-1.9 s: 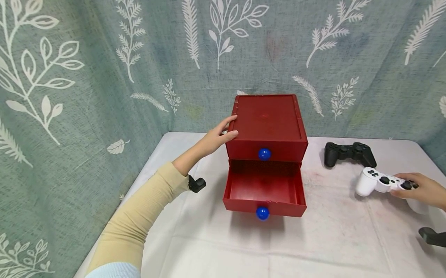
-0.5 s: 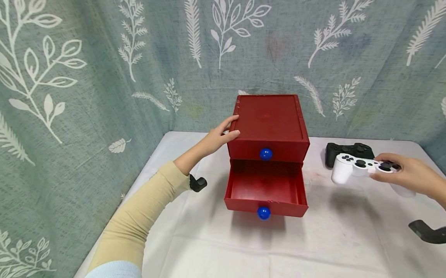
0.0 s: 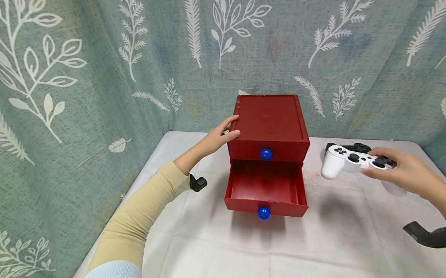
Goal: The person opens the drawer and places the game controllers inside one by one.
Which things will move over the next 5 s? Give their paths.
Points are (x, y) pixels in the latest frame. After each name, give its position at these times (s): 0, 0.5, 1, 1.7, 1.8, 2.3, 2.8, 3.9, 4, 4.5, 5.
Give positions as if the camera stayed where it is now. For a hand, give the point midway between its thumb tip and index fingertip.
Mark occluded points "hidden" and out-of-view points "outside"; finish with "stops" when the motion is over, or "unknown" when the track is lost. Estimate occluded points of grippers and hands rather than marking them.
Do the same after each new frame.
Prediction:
white game controller: (363, 161) (350, 162) (323, 164) (290, 172) (286, 173) (272, 176) (266, 176) (262, 183) stops
right hand: (354, 162) (342, 166) (315, 170) (284, 175) (280, 176) (267, 179) (261, 177) (258, 184) (257, 184) (258, 184) (262, 180)

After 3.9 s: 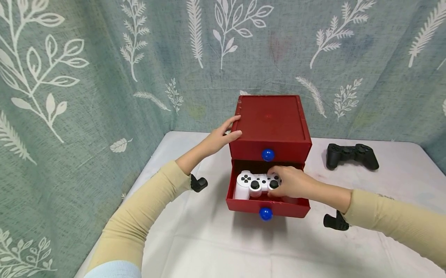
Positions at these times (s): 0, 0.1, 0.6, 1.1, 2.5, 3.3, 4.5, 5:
red drawer with blue knob: (267, 205) (267, 205) (267, 205) (267, 205) (267, 205) (267, 201) (268, 175) (267, 169)
right hand: (259, 184) (259, 185) (260, 184) (264, 180) (255, 222) (256, 210) (256, 180) (256, 172)

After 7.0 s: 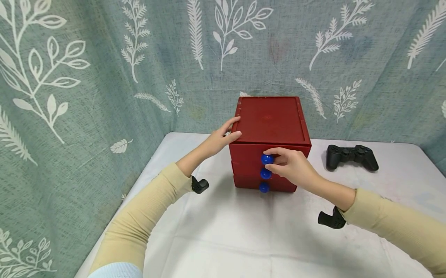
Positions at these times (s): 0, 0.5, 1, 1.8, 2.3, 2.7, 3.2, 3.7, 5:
red drawer with blue knob: (269, 155) (268, 167) (268, 179) (268, 193) stops
right hand: (256, 161) (256, 175) (256, 189) (257, 205) (267, 198) (295, 163) (326, 126) (343, 124) (349, 149)

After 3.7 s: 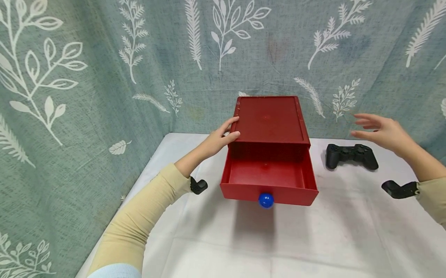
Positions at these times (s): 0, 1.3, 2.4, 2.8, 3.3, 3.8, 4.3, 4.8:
black game controller: (351, 154) (348, 153) (343, 150) (341, 150) (343, 140) (350, 131) (350, 123) (339, 121)
right hand: (342, 124) (349, 148) unknown

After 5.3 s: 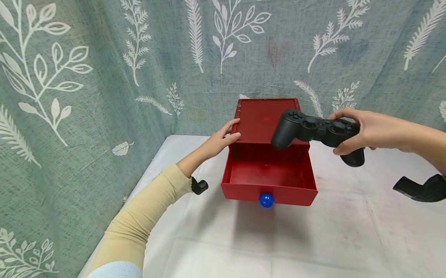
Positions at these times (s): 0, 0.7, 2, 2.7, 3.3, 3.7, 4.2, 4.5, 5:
black game controller: (319, 130) (286, 147) (261, 166) stops
right hand: (321, 136) (290, 152) (268, 169) (265, 172) (265, 170) (270, 160) (275, 182) (267, 203) (256, 210)

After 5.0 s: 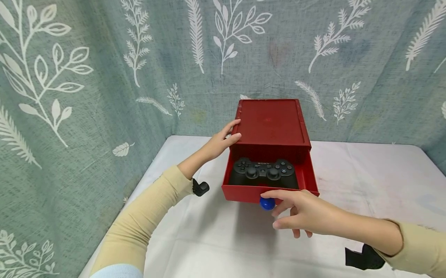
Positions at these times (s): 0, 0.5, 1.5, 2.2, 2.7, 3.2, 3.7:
red drawer with blue knob: (268, 195) (268, 195) (270, 181) (268, 164) (269, 156) stops
right hand: (257, 211) (254, 206) (256, 191) (255, 170) (256, 161) stops

